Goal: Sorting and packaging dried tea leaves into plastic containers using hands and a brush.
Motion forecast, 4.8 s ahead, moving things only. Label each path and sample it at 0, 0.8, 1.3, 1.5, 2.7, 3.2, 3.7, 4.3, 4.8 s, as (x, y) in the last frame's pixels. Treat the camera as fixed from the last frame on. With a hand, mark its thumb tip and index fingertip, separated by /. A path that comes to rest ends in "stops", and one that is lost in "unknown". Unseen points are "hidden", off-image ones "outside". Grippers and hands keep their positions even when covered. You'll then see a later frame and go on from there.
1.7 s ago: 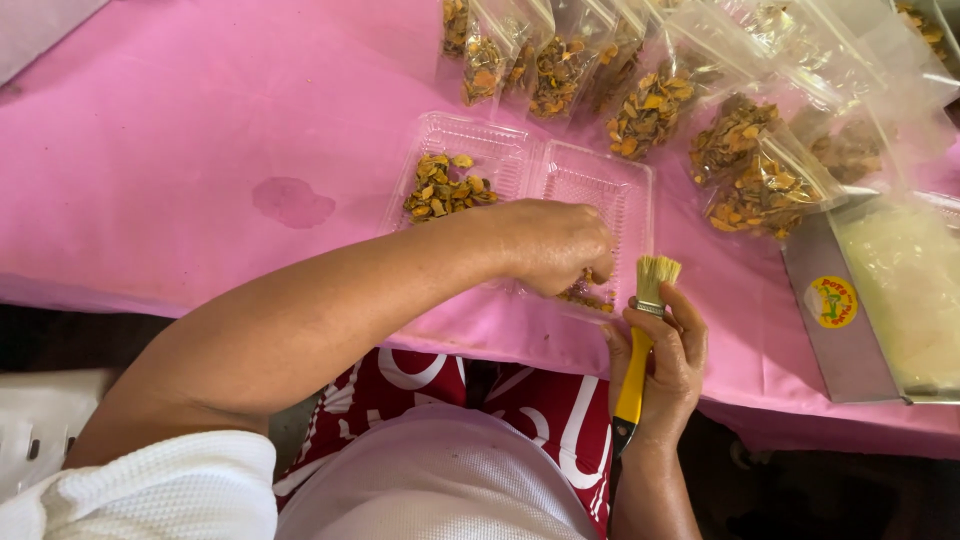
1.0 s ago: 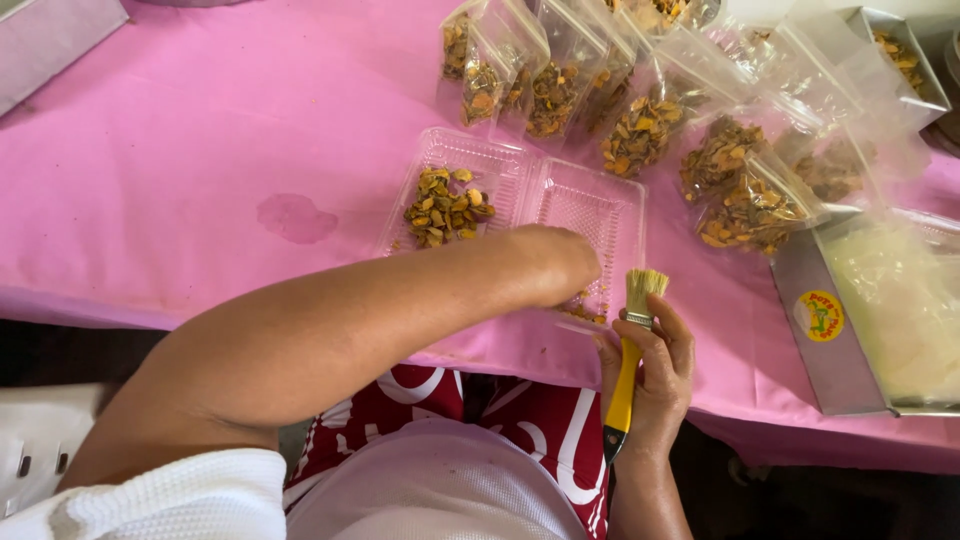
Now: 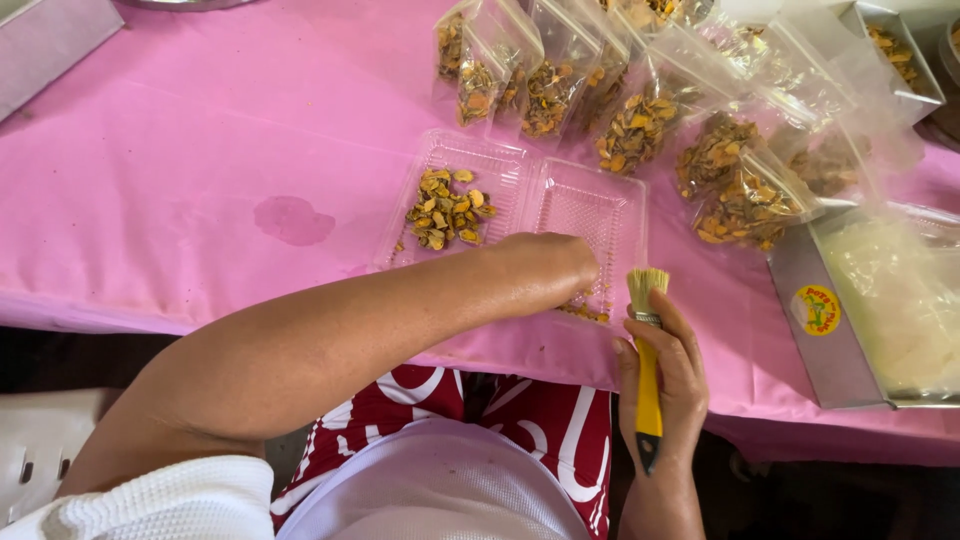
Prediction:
yellow-handled paintbrush: (648, 368) (692, 320) (733, 300) (724, 325) (709, 356) (616, 354) (600, 354) (606, 357) (611, 358)
left hand: (562, 285)/(563, 283) (596, 256)/(601, 242) (611, 244)/(613, 229) (587, 230)/(586, 214) (470, 215)/(494, 228) (564, 260)/(546, 270) (568, 305)/(562, 310) (567, 285)/(578, 300) (530, 297)/(567, 315)
right hand: (620, 344)/(629, 324) (665, 276)/(644, 271) (691, 250)/(666, 248) (675, 278)/(652, 277) (668, 309)/(660, 300) (574, 336)/(582, 307) (576, 333)/(574, 311) (565, 332)/(580, 312) (569, 336)/(588, 314)

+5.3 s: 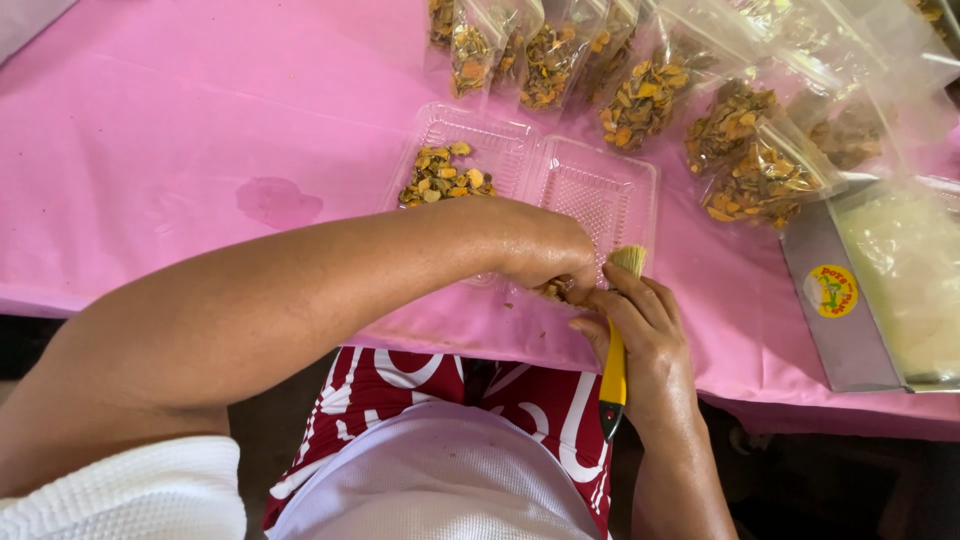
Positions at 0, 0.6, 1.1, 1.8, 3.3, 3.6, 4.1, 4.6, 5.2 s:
yellow-handled paintbrush: (618, 342) (634, 350) (705, 345) (726, 259) (769, 301) (767, 310) (639, 333) (629, 331) (623, 327)
clear plastic clamshell container: (523, 202) (523, 202) (523, 202) (523, 202) (523, 202) (523, 202) (523, 202) (523, 202) (502, 211)
pinch of dried yellow-brown tea pieces: hidden hidden (584, 253) (603, 194) (468, 178) hidden hidden hidden hidden
left hand: (534, 285)/(563, 310) (547, 286)/(554, 306) (564, 267)/(584, 272) (603, 213)/(605, 191) (433, 179)/(471, 183) (454, 169)/(495, 169) (600, 199)/(599, 204) (571, 234)/(571, 244) (564, 283)/(561, 290)
right hand: (570, 315)/(589, 295) (581, 334)/(593, 301) (656, 299)/(666, 276) (689, 219)/(664, 225) (722, 249)/(704, 252) (720, 255)/(707, 270) (603, 318)/(606, 285) (581, 308)/(598, 282) (579, 305)/(595, 277)

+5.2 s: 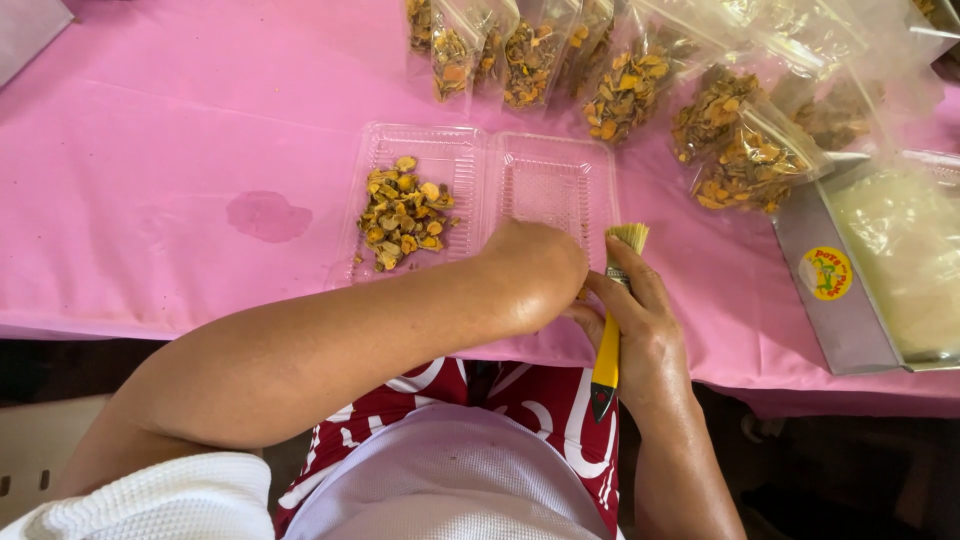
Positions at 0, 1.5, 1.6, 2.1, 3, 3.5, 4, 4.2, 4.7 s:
yellow-handled paintbrush: (612, 322) (623, 326) (622, 328) (587, 376) (596, 311) (627, 335) stops
left hand: (553, 281)/(552, 287) (541, 274)/(578, 289) (538, 270)/(573, 286) (527, 264)/(554, 298) (524, 266)/(554, 273) (539, 288)/(566, 301) (506, 292)/(533, 303) (498, 295)/(533, 308) (515, 305)/(538, 313)
right hand: (567, 302)/(582, 274) (566, 305)/(588, 284) (565, 303)/(588, 284) (559, 341)/(553, 326) (575, 287)/(559, 271) (585, 313)/(597, 292) (586, 309)/(604, 298) (583, 311)/(601, 299) (593, 309)/(611, 305)

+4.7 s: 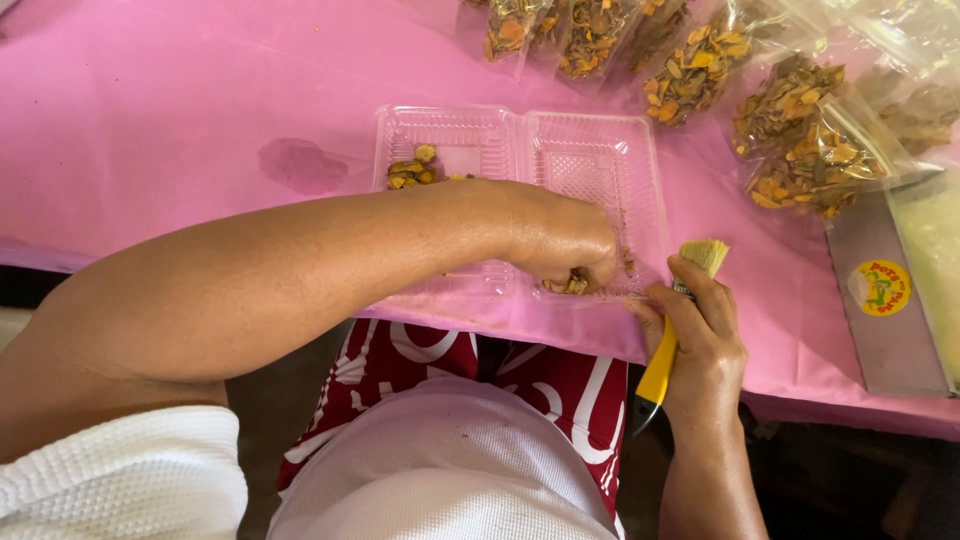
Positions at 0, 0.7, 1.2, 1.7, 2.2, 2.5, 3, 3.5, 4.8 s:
yellow-handled paintbrush: (670, 336) (673, 345) (672, 345) (681, 347) (782, 318) (799, 298) (809, 338) (801, 350) (771, 357)
clear plastic clamshell container: (521, 199) (534, 199) (531, 199) (556, 188) (571, 189) stops
pinch of dried yellow-brown tea pieces: (576, 282) (586, 285) (579, 284) (600, 260) (657, 208) (645, 206) (524, 159) hidden hidden
left hand: (549, 286)/(572, 296) (566, 281)/(586, 297) (569, 279)/(588, 298) (586, 250)/(610, 276) (651, 229)/(657, 215) (640, 230)/(654, 213) (520, 185)/(531, 176) (468, 134)/(485, 161) (605, 243)/(602, 257)
right hand: (634, 299)/(653, 296) (640, 306)/(656, 304) (644, 306)/(657, 303) (647, 315)/(671, 293) (785, 282)/(710, 251) (783, 255)/(712, 235) (782, 279)/(730, 268) (753, 280)/(725, 272) (735, 288)/(709, 276)

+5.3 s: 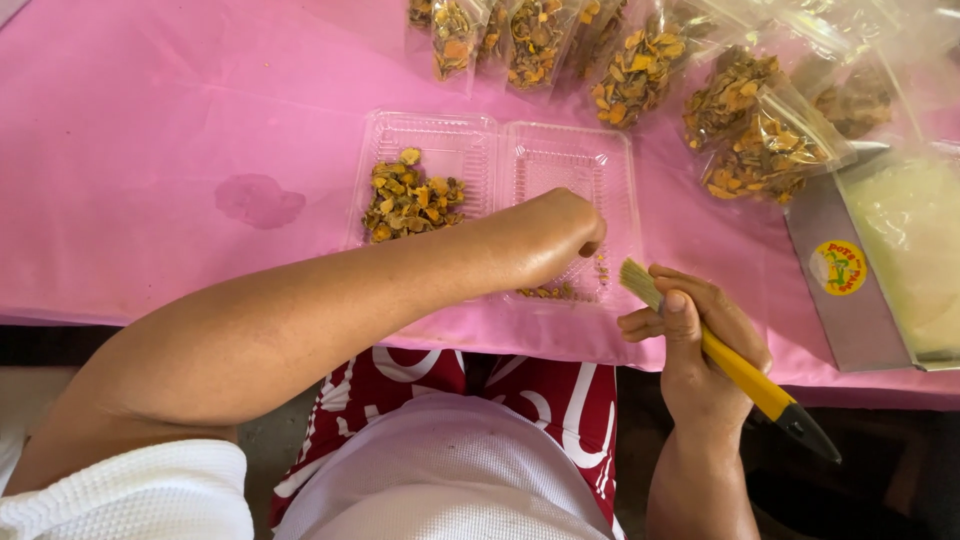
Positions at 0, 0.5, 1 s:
left hand: (579, 235)/(574, 258) (570, 276)/(557, 298) (566, 270)/(563, 287)

